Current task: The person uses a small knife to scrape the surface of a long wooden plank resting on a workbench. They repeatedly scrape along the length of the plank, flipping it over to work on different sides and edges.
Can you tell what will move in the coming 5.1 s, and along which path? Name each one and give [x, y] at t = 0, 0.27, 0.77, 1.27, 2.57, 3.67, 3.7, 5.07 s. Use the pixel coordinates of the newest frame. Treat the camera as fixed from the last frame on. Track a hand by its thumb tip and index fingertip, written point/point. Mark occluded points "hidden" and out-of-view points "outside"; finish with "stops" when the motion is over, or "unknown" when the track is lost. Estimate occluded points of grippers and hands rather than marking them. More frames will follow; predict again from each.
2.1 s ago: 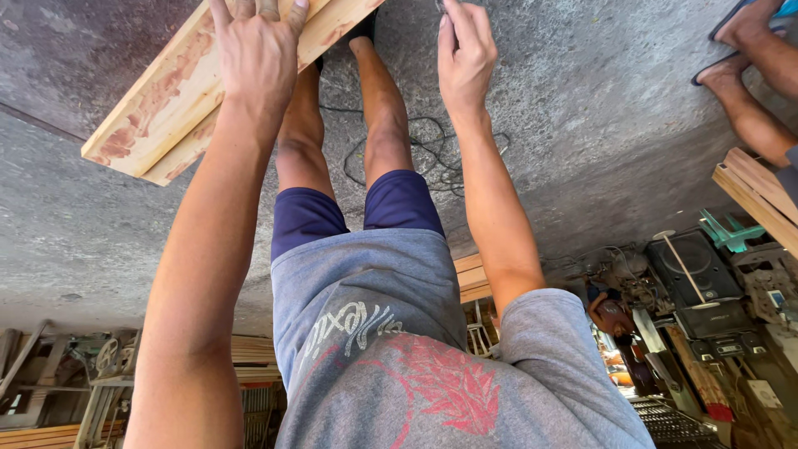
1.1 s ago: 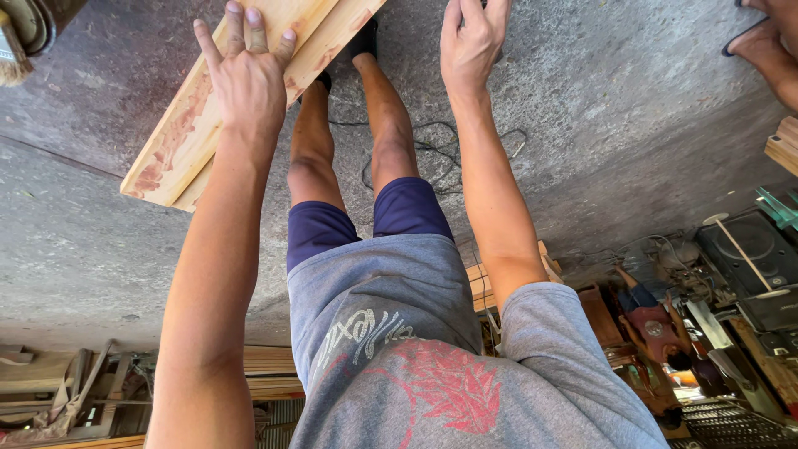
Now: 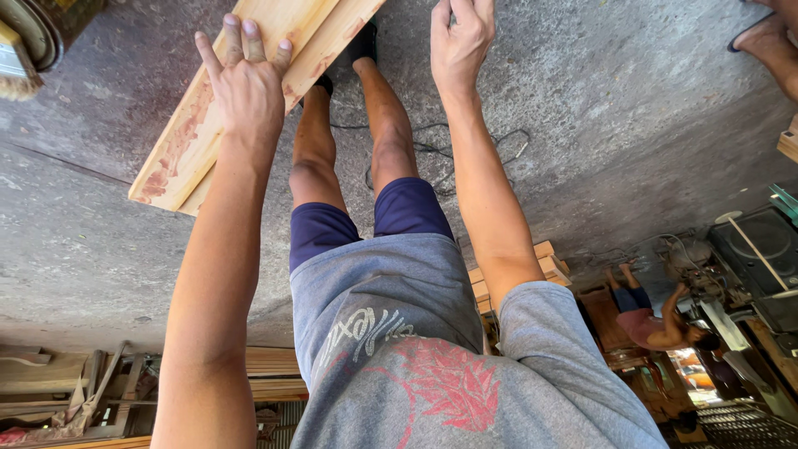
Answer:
long wooden plank: [264, 77] [270, 77] [254, 57] [174, 11] [174, 11] [253, 5] [253, 5] [245, 4]
left hand: [273, 65]/[287, 41] [274, 65]/[287, 41] [252, 53]/[267, 29] outside outside [230, 30]/outside [231, 30]/outside [240, 31]/outside
right hand: [442, 4]/outside [434, 4]/outside [427, 19]/outside [356, 21]/outside outside outside outside outside

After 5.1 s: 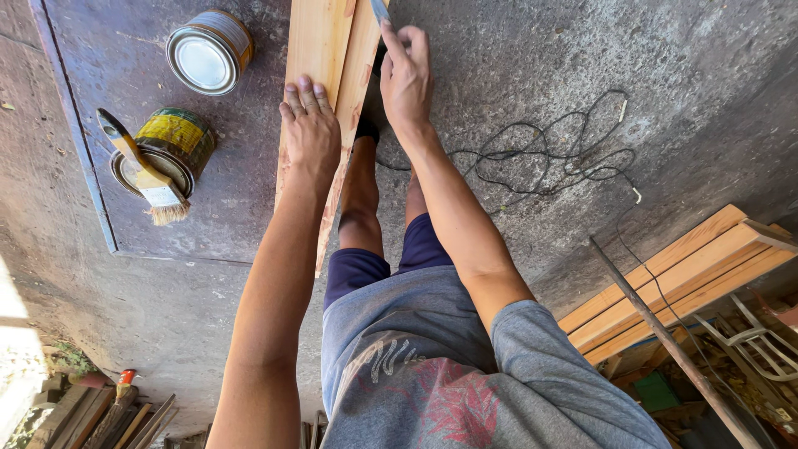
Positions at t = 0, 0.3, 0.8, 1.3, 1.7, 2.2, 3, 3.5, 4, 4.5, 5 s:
small knife: [383, 17] [374, 27] [373, 33] [367, 15] [368, 14] hidden hidden [376, 38] [372, 44] [369, 49] [365, 55]
right hand: [392, 51]/[389, 18] [382, 61]/[382, 29] [364, 69]/[371, 37] [360, 51]/[368, 22] [363, 46]/[370, 13] [403, 42]/[398, 10] unknown

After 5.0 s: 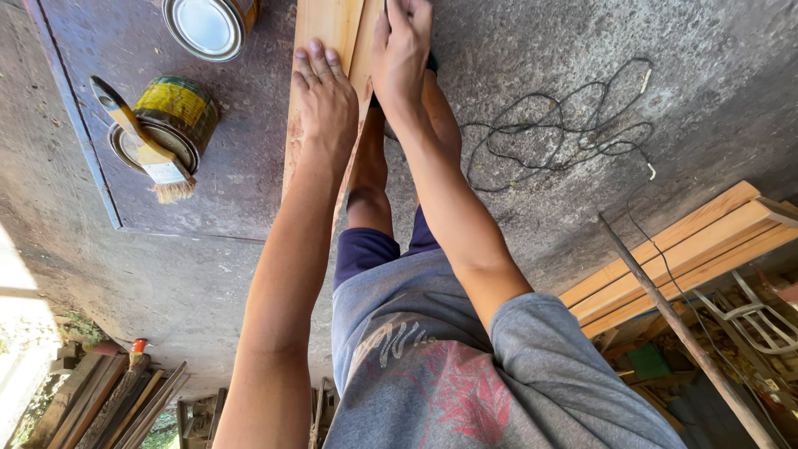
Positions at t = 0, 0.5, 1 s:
long wooden plank: [332, 62] [332, 61] [349, 66]
right hand: [380, 14]/outside [400, 50]/[397, 14] [444, 16]/outside

